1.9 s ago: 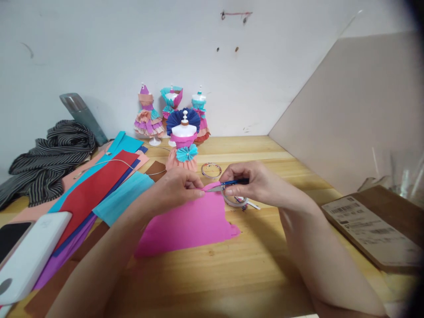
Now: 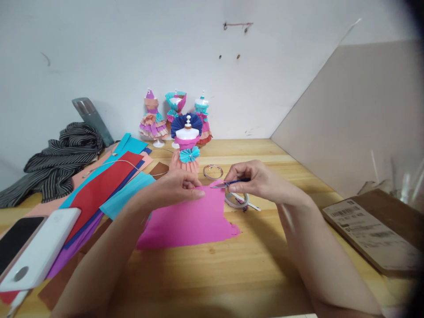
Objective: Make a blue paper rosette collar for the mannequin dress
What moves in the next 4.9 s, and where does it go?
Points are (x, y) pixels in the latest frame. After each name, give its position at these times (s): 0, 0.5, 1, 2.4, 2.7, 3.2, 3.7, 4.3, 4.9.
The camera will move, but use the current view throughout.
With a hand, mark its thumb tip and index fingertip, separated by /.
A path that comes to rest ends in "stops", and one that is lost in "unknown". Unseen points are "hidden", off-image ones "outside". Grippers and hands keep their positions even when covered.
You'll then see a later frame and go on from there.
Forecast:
blue-handled thread snips: (231, 182) (233, 186) (231, 192) (221, 189) (217, 191) stops
left hand: (202, 194)/(200, 197) (198, 196)/(193, 204) (198, 198)/(211, 197) (194, 201)/(200, 205) (193, 201)/(196, 208) (192, 202)/(194, 211) (193, 202)/(194, 210) (195, 204)/(194, 214) (191, 206)/(190, 218)
right hand: (224, 192)/(227, 188) (227, 198)/(228, 192) (224, 201)/(227, 195) (212, 199)/(216, 196) (212, 200)/(214, 196) (211, 200)/(214, 197) (211, 201)/(215, 197) (210, 203)/(214, 198) (212, 202)/(218, 199)

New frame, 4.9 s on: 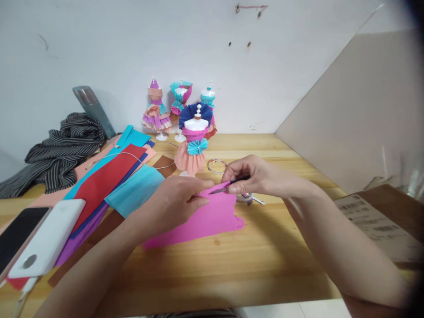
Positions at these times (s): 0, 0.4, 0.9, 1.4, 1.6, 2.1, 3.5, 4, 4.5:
magenta crepe paper sheet: (200, 219) (201, 219) (198, 219) (196, 222) (196, 223) (187, 214) (203, 219) (205, 217) (200, 219)
blue-handled thread snips: (229, 184) (229, 184) (231, 183) (242, 177) (231, 179) (233, 178) (239, 202) (236, 195) (233, 198)
left hand: (201, 197)/(200, 209) (201, 197)/(200, 210) (199, 195)/(198, 204) (201, 196)/(213, 189) (200, 194)/(211, 181) (167, 192)/(166, 197) (203, 198)/(208, 204) (213, 193)/(210, 196) (212, 199)/(210, 202)
right hand: (223, 194)/(227, 191) (223, 194)/(226, 191) (225, 195)/(231, 188) (228, 193)/(223, 182) (217, 195)/(230, 194) (220, 183)/(224, 186) (225, 200)/(223, 200) (238, 194)/(257, 209) (233, 200)/(251, 212)

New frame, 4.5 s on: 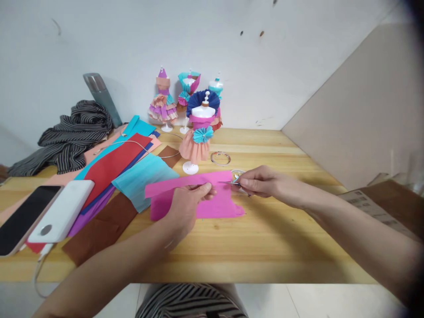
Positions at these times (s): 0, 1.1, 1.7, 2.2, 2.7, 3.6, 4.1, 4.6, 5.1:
blue-handled thread snips: (235, 182) (226, 187) (223, 186) (221, 187) (221, 187) (217, 188) stops
left hand: (215, 184)/(212, 186) (212, 187)/(212, 189) (211, 188)/(212, 190) (210, 189)/(211, 191) (210, 189)/(211, 191) (214, 191)/(214, 192) stops
right hand: (235, 183)/(251, 196) (224, 185)/(247, 194) (222, 187)/(245, 195) (221, 190)/(243, 196) (220, 194)/(241, 197) (217, 194)/(234, 198) (216, 197)/(229, 199) (217, 197)/(229, 200) (218, 193)/(229, 198)

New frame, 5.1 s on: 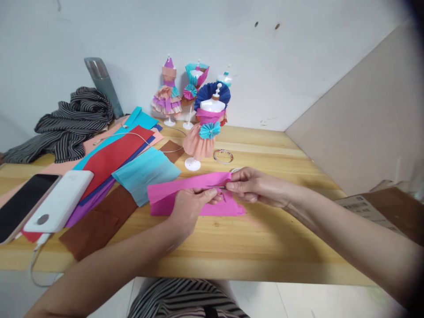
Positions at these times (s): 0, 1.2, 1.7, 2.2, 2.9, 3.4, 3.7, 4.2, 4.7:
magenta crepe paper sheet: (203, 203) (189, 188) (189, 190) (187, 192) (197, 222) (193, 223) (193, 223) (184, 189) (193, 193)
blue-handled thread snips: (222, 186) (215, 187) (216, 187) (216, 188) (215, 188) (218, 194) (217, 202) (218, 180) (233, 174)
left hand: (218, 190)/(219, 192) (219, 192)/(221, 195) (218, 193)/(222, 200) (219, 192)/(224, 201) (198, 185)/(200, 191) (172, 214)/(175, 212) (173, 212)/(177, 204) (149, 170)/(153, 175) (144, 178)/(156, 181)
right hand: (224, 190)/(234, 196) (217, 191)/(227, 194) (218, 188)/(228, 195) (218, 188)/(228, 197) (217, 188)/(229, 195) (216, 202)/(215, 201) (220, 207)/(213, 204) (209, 186)/(214, 190) (221, 177)/(219, 184)

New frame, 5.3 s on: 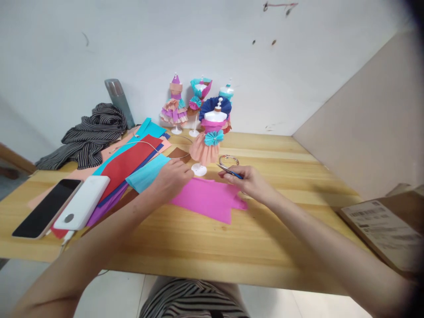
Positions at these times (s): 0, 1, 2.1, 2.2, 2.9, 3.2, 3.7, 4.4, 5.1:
magenta crepe paper sheet: (205, 197) (199, 197) (199, 186) (198, 186) (200, 188) (203, 187) (209, 193) (214, 196) (190, 186)
blue-handled thread snips: (233, 174) (222, 184) (233, 192) (230, 195) (247, 178) (251, 182) (245, 181) (225, 171) (202, 212)
left hand: (188, 174)/(188, 180) (176, 179)/(171, 178) (182, 173)/(186, 169) (183, 177)/(185, 175) (179, 170)/(180, 168) (178, 168)/(181, 167) (181, 174)/(184, 172) (195, 172)/(202, 170) (203, 187)/(205, 194)
right hand: (223, 175)/(218, 177) (218, 187)/(219, 191) (234, 187)/(223, 182) (234, 188)/(223, 183) (229, 180)/(238, 187) (236, 182)/(240, 189) (243, 180)/(238, 188) (213, 180)/(224, 181) (207, 197)/(208, 203)

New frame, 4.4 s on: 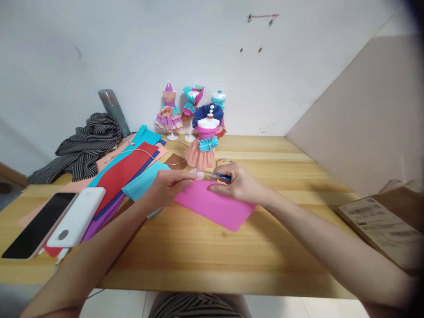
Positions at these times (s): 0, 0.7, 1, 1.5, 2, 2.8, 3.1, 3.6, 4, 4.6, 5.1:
magenta crepe paper sheet: (212, 204) (187, 193) (204, 199) (201, 194) (201, 198) (198, 200) stops
blue-handled thread snips: (221, 178) (201, 221) (233, 246) (247, 210) (231, 204) (223, 201) (222, 200) (220, 199) stops
left hand: (191, 180)/(198, 177) (201, 194)/(203, 201) (197, 185)/(198, 193) (193, 192)/(195, 197) (196, 193)/(195, 197) (197, 195)/(196, 200) stops
right hand: (210, 187)/(221, 188) (205, 205)/(207, 211) (226, 240)/(217, 237) (236, 217)/(231, 217) (234, 204)/(253, 216) (224, 202)/(244, 212) (223, 201)/(244, 211) (219, 200)/(240, 209) (218, 200)/(240, 207) stops

